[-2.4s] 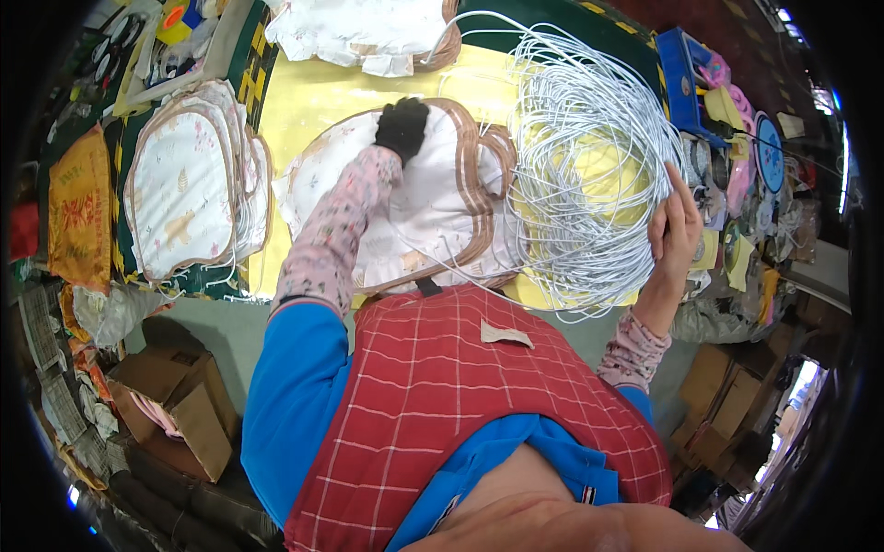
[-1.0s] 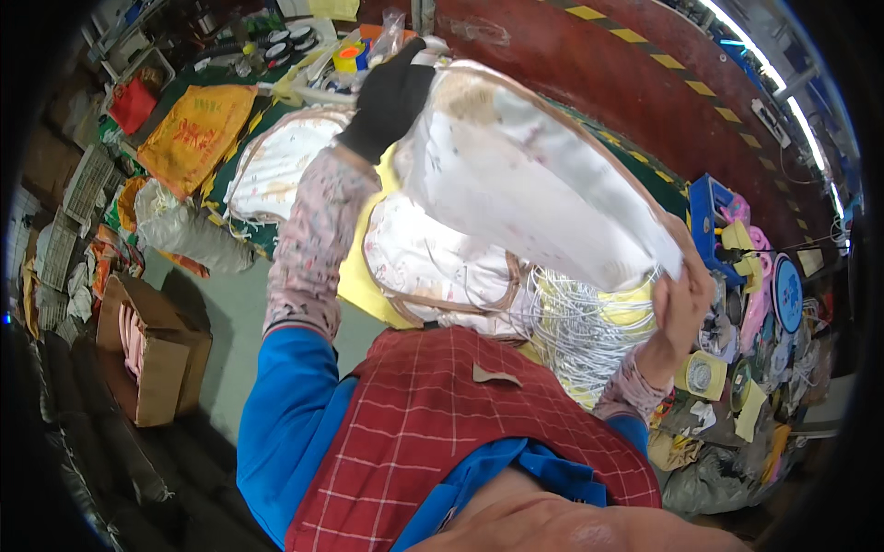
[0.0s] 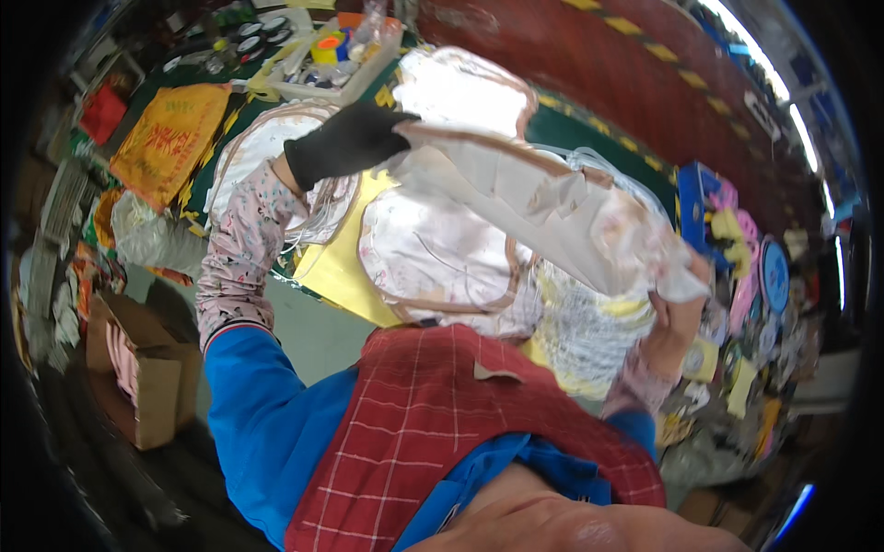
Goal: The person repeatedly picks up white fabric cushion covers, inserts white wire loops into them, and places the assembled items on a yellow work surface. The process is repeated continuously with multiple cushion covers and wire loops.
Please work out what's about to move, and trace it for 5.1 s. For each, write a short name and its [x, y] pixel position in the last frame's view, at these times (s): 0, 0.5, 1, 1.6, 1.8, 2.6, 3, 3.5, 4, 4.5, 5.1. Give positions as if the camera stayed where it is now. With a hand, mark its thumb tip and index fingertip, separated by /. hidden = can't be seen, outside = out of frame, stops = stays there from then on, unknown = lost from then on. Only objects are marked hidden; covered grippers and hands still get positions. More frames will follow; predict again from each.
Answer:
white fabric cover with brown trim: [546, 207] [461, 144] [253, 111] [273, 164] stops
white fabric cover with brown trim: [435, 248] [435, 248] [435, 248] [435, 248] [435, 248] [459, 204] [473, 187] [441, 167] [544, 176] [473, 214] [279, 77]
white wire loop: [594, 172] [560, 97] [265, 12] hidden hidden hidden hidden hidden hidden hidden hidden
white wire loop: hidden hidden [615, 279] [637, 220] [664, 201] [673, 255] [639, 250] [594, 213] [625, 189] [533, 179] outside
left hand: [401, 154]/[413, 124] [360, 169]/[362, 162] [236, 157]/[222, 145] [521, 329]/[536, 315] [480, 315]/[491, 308] [460, 138]/[469, 130] [463, 126]/[472, 114] [539, 170]/[547, 145] [490, 124]/[489, 98] [374, 179]/[387, 158] [246, 161]/[234, 153]
right hand: [649, 267]/[645, 255] [590, 219]/[578, 215] [610, 276]/[620, 273] [650, 218]/[630, 198] [675, 221]/[657, 202] [682, 289]/[672, 266] [659, 281]/[647, 253] [601, 257]/[594, 219] [630, 267]/[631, 233] [611, 189]/[594, 211] [646, 270]/[649, 269]

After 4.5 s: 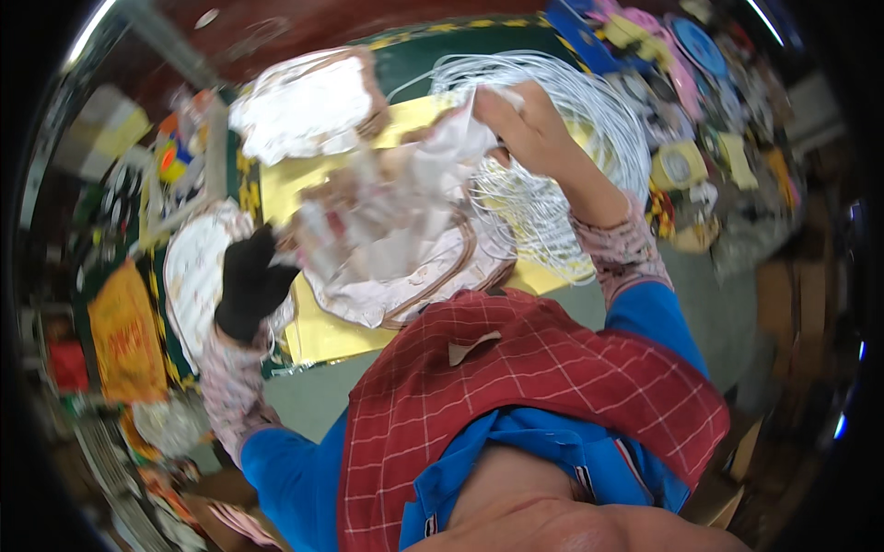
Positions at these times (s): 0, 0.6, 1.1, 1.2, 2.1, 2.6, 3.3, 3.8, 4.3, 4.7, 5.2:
white fabric cover with brown trim: [387, 200] [157, 213] [211, 271] stops
white fabric cover with brown trim: [401, 276] [401, 276] [401, 276] [401, 276] [401, 276] [405, 235] [362, 195] [447, 172] [441, 150] [460, 154] [376, 123]
white wire loop: [401, 145] [124, 135] hidden hidden hidden hidden hidden hidden hidden hidden hidden
white wire loop: hidden [594, 127] [609, 137] [604, 143] [564, 35] [570, 108] [615, 129] [582, 132] [500, 116] [490, 117] [407, 22]
left hand: [274, 253]/[269, 227] [180, 312]/[168, 314] [417, 248]/[408, 226] [458, 245]/[455, 226] [509, 290]/[520, 279] [391, 178]/[391, 166] [307, 166]/[305, 150] [390, 145]/[384, 115] [374, 161]/[361, 132] [424, 156]/[401, 125] [265, 213]/[265, 195]
right hand: [483, 98]/[484, 129] [586, 127]/[588, 124] [605, 139]/[608, 139] [603, 143]/[607, 145] [602, 58]/[540, 34] [588, 126]/[574, 112] [647, 156]/[619, 134] [587, 148]/[554, 119] [572, 171]/[552, 135] [555, 167]/[534, 145] [545, 116]/[522, 145]

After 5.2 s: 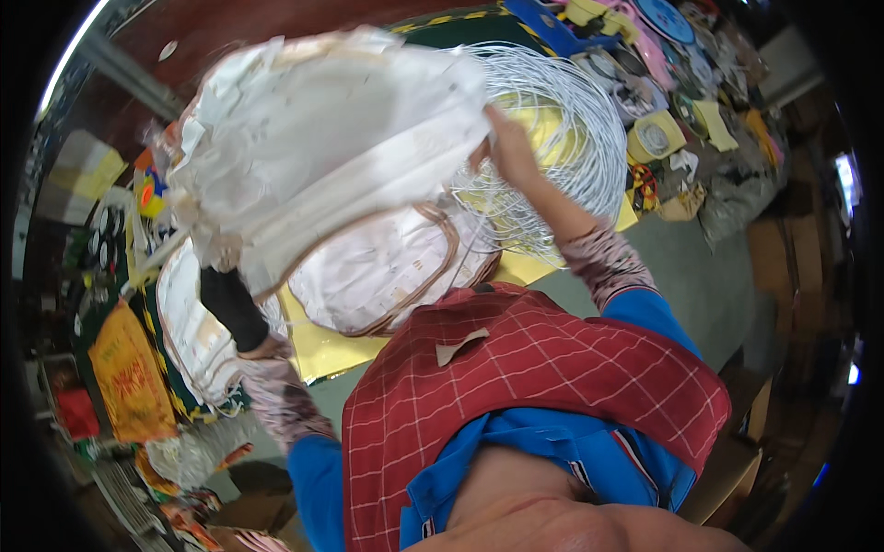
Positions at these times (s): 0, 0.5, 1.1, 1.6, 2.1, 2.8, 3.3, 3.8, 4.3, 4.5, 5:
white fabric cover with brown trim: [325, 145] [138, 278] [191, 334] [191, 334] [191, 334] [191, 334] [191, 334] [191, 334] [191, 334] [191, 334] hidden
white fabric cover with brown trim: [376, 269] [376, 269] [376, 269] [376, 269] [350, 225] [260, 285] [365, 207] [378, 192] [319, 171] [280, 168] [163, 323]
white wire loop: [325, 41] [72, 214] hidden hidden hidden hidden hidden hidden hidden hidden hidden
white wire loop: hidden [513, 116] [453, 58] [490, 67] [546, 97] [403, 109] [425, 114] [443, 152] [293, 86] [240, 37] hidden
left hand: [229, 261]/[227, 243] [170, 380]/[157, 383] [472, 200]/[444, 169] [403, 226]/[407, 211] [309, 159]/[308, 148] [400, 151]/[390, 145] [283, 194]/[244, 167] [348, 180]/[332, 155] [226, 281]/[225, 279] [214, 288]/[217, 283] [196, 335]/[170, 334]
right hand: [488, 108]/[469, 142] [508, 113]/[507, 112] [450, 63]/[423, 69] [507, 73]/[498, 65] [571, 117]/[551, 103] [461, 143]/[415, 112] [512, 148]/[476, 128] [484, 161]/[463, 147] [464, 64]/[444, 108] [437, 155]/[419, 165] [511, 98]/[503, 102]

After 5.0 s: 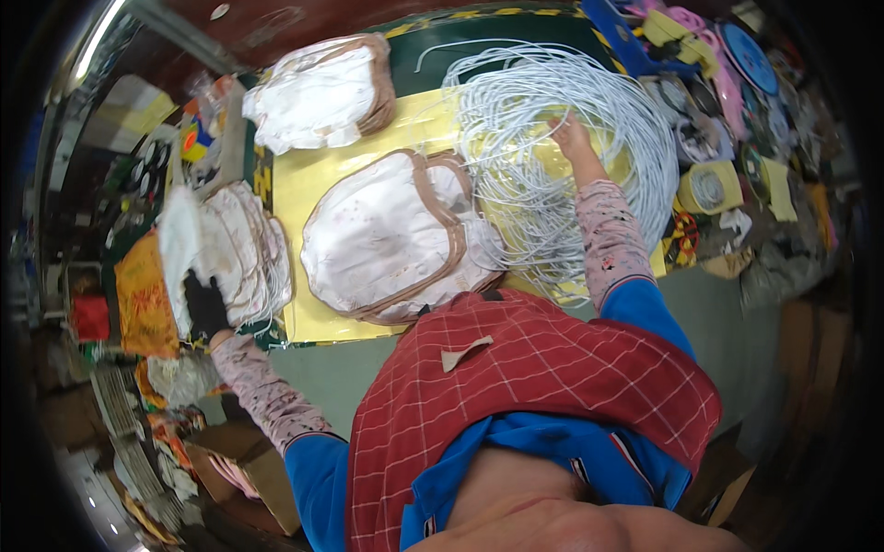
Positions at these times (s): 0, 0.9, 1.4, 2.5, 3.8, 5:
white fabric cover with brown trim: [186, 255] [214, 272] [214, 272] [214, 272] [214, 272] hidden
white fabric cover with brown trim: [380, 235] [380, 235] [393, 227] [333, 218] [369, 172] [183, 192]
white wire loop: [557, 124] [533, 108] [588, 138] [571, 162] [411, 137] [117, 132]
left hand: [210, 277]/[187, 271] [399, 187]/[397, 171] [370, 148]/[370, 134] [252, 195]/[248, 178] [319, 189]/[297, 159] [177, 301]/[166, 303]
right hand: [568, 111]/[560, 113] [541, 127]/[535, 105] [605, 171]/[588, 144] [601, 193]/[573, 159] [474, 175]/[482, 193] [543, 147]/[539, 138]

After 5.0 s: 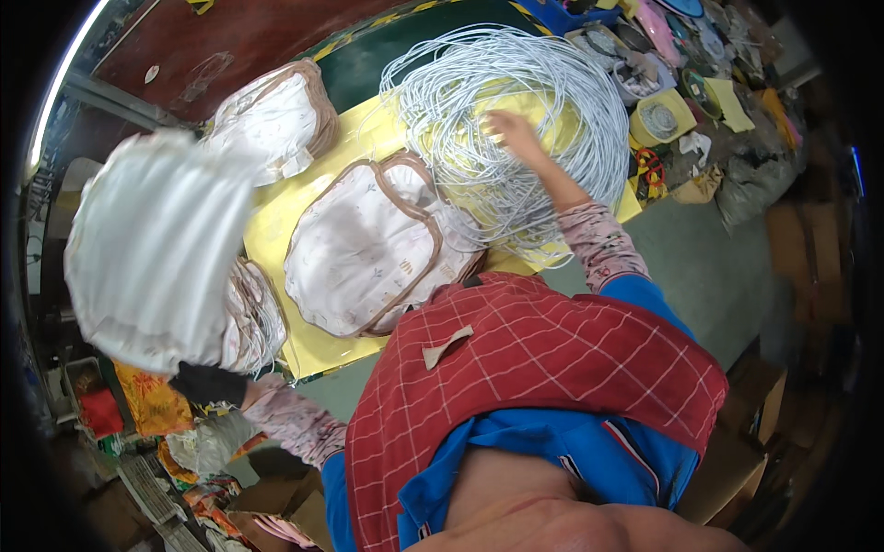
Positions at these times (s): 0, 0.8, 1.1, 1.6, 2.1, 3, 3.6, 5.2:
white fabric cover with brown trim: [159, 255] [201, 332] stops
white fabric cover with brown trim: [362, 248] [362, 248] [362, 248] [361, 243] [377, 240] [310, 237] [257, 329] [249, 170]
white wire loop: hidden [461, 89] [463, 79] [527, 103] [551, 137] [576, 110] [440, 175] [160, 80]
left hand: [178, 361]/[168, 366] [480, 248]/[482, 228] [392, 229]/[396, 215] [335, 154]/[337, 146] [351, 179]/[350, 172] [252, 190]/[249, 184] [375, 186]/[358, 170] [216, 307]/[214, 292]
right hand: [493, 120]/[486, 113] [467, 88]/[439, 92] [482, 88]/[470, 72] [548, 122]/[527, 105] [575, 162]/[549, 138] [598, 137]/[569, 113] [445, 177]/[394, 155] [414, 130]/[406, 157]

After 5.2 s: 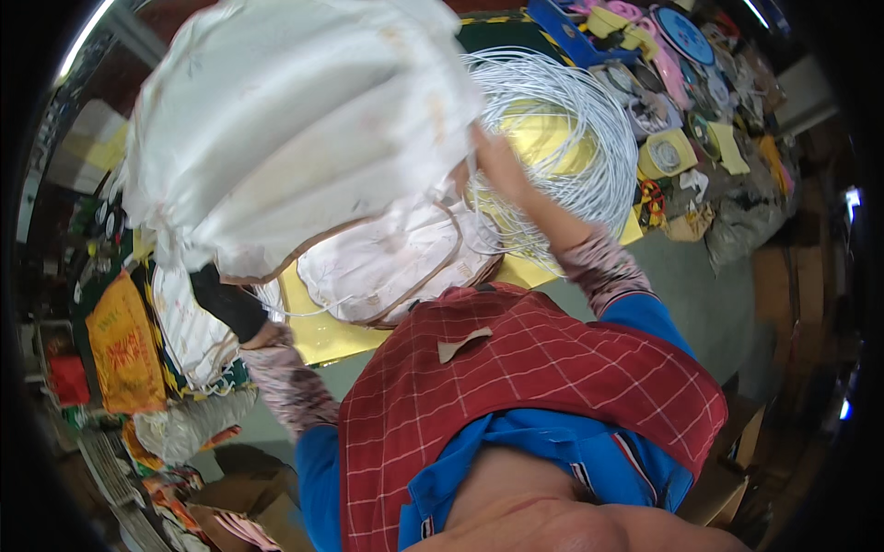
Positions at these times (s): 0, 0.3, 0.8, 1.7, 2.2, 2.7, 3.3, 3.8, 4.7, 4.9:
white fabric cover with brown trim: [297, 131] [175, 222] [195, 295] [195, 295] [195, 295] [195, 295] [195, 295] [195, 295] hidden hidden
white fabric cover with brown trim: [380, 262] [380, 262] [380, 262] [384, 236] [363, 201] [290, 200] [376, 181] [420, 191] [182, 200] [135, 235]
white wire loop: [235, 14] [106, 142] hidden hidden hidden hidden hidden hidden hidden hidden
white wire loop: hidden hidden [570, 119] [522, 121] [574, 115] [495, 132] [488, 133] [478, 147] [139, 112] [122, 174]
left hand: [224, 272]/[224, 255] [179, 335]/[173, 325] [305, 261]/[282, 244] [376, 182]/[373, 171] [316, 150]/[310, 136] [359, 151]/[353, 134] [287, 153]/[305, 131] [343, 185]/[324, 152] [184, 305]/[177, 299] [171, 287]/[155, 284]
right hand: [474, 122]/[457, 148] [522, 120]/[512, 123] [566, 117]/[572, 116] [534, 137]/[519, 119] [598, 131]/[573, 115] [519, 180]/[487, 162] [542, 176]/[514, 151] [507, 182]/[478, 153] [532, 136]/[522, 138] [573, 125]/[579, 128]

